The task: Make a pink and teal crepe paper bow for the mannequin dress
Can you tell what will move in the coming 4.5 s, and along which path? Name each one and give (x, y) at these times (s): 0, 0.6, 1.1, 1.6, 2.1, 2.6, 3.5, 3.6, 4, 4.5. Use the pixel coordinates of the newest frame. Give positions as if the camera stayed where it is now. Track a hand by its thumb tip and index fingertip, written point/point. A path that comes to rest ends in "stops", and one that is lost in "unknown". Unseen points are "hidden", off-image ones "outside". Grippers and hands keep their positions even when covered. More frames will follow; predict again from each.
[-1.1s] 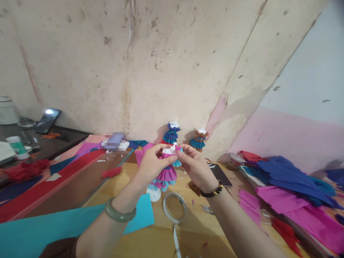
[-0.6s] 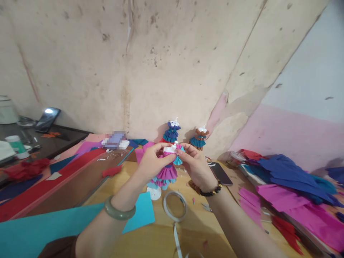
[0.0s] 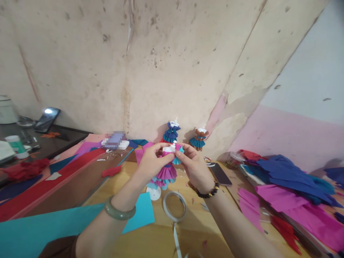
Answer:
mannequin in pink and teal paper dress: (166, 171) (164, 168) (163, 168) (168, 161) (182, 152) (173, 157) (186, 161) (186, 161) (187, 162) (190, 164)
left hand: (176, 154)/(173, 147) (172, 150)/(167, 139) (171, 148)/(164, 137) (161, 137)/(163, 138) (165, 148)/(165, 146) (173, 151)/(171, 145) (165, 153)/(164, 147) (164, 156)/(165, 152) (168, 161)/(161, 171) (163, 170)/(159, 177)
right hand: (176, 152)/(177, 146) (182, 158)/(177, 154) (151, 188)/(153, 181) (154, 179)/(157, 182) (170, 172)/(175, 176) (163, 181)/(169, 184) (175, 176)/(177, 178) unknown

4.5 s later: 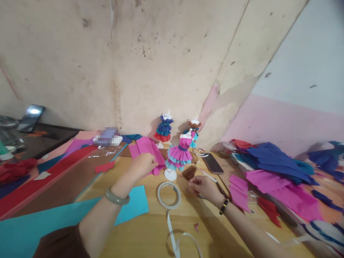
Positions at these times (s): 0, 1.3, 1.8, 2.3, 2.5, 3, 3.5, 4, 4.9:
small dark blue crepe paper piece: hidden hidden hidden (118, 175) (162, 187) (176, 198) (181, 198) (181, 202) (179, 196)
left hand: (155, 163)/(152, 170) (78, 158)/(75, 153) unknown

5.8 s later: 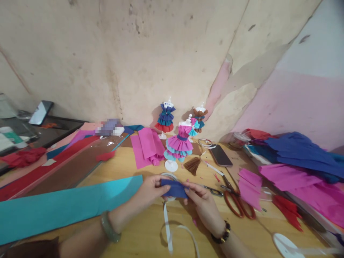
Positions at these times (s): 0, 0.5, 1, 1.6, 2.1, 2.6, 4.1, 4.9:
small dark blue crepe paper piece: (174, 188) (177, 192) (177, 191) (175, 194) (173, 197) (174, 192) (174, 188) (177, 200)
left hand: (175, 189)/(174, 183) (172, 188)/(173, 188) (170, 186)/(174, 187) (174, 188)/(172, 188) (173, 196)/(177, 190) (173, 188)/(170, 185) (167, 182)/(170, 186) (174, 202)/(172, 210)
right hand: (185, 189)/(182, 184) (187, 189)/(186, 191) (190, 188)/(185, 192) (182, 193)/(180, 189) (177, 198)/(175, 197) (181, 191)/(180, 193) (187, 191)/(182, 193) (178, 202)/(181, 205)

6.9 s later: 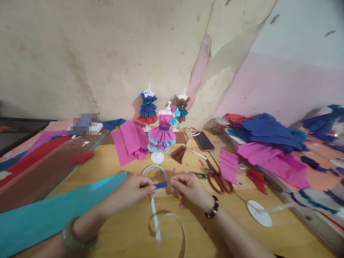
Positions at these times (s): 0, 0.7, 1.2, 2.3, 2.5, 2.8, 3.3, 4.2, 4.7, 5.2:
small dark blue crepe paper piece: (161, 185) (149, 166) (152, 173) (161, 174) (161, 174) (160, 175) (162, 174) (162, 175) (160, 181) (156, 184)
small black-handled thread snips: (198, 175) (196, 167) (166, 181) (164, 182) (164, 182) (163, 182) (165, 180) (164, 182) (164, 181) (161, 189)
left hand: (157, 187)/(152, 199) (150, 171)/(151, 174) (155, 174)/(158, 177) (161, 181)/(161, 189) (161, 181)/(161, 189) (162, 180)/(161, 188) (161, 181)/(162, 185) (161, 181)/(163, 187) (157, 176)/(158, 170) (163, 185)/(159, 192)
right hand: (170, 179)/(171, 190) (205, 170)/(198, 170) (168, 178)/(168, 188) (167, 182)/(166, 193) (167, 182)/(167, 193) (168, 182)/(167, 193) (167, 182)/(165, 191) (167, 181)/(165, 190) (167, 183)/(168, 193) (164, 191)/(163, 200)

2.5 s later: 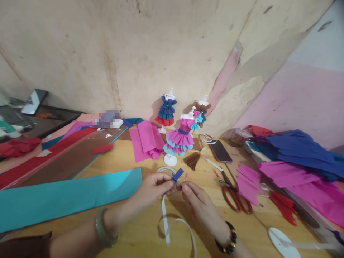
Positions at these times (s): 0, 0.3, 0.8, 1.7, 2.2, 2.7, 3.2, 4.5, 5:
small dark blue crepe paper piece: (177, 176) (176, 176) (177, 176) (177, 177) (174, 182) (171, 184) (165, 174) (176, 194) (176, 192)
small black-handled thread snips: (178, 184) (178, 184) (181, 182) (179, 184) (179, 183) (174, 191) (201, 174) (203, 182) (203, 182)
left hand: (176, 183)/(175, 190) (178, 182)/(176, 189) (177, 182)/(176, 186) (176, 183)/(177, 188) (173, 177)/(173, 171) (178, 187)/(173, 193) (169, 174)/(166, 178) (179, 196)/(172, 198) (175, 195)/(171, 198)
right hand: (182, 185)/(180, 196) (183, 184)/(181, 195) (183, 184)/(178, 193) (183, 184)/(178, 192) (182, 185)/(181, 196) (177, 193)/(175, 202) (200, 175)/(196, 173) (174, 196)/(173, 195) (175, 195)/(172, 194)

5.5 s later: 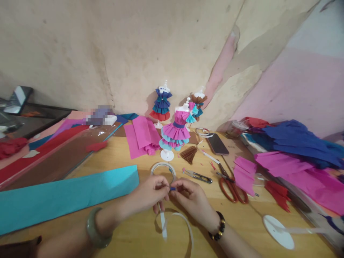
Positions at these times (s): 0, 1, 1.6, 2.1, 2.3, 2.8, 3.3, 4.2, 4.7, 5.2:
left hand: (172, 190)/(168, 193) (172, 190)/(169, 194) (173, 192)/(169, 195) (169, 196)/(170, 196) (166, 198)/(169, 197) (172, 196)/(168, 199) (172, 192)/(168, 198) (173, 191)/(168, 199) (169, 189)/(167, 196) (168, 194)/(168, 198)

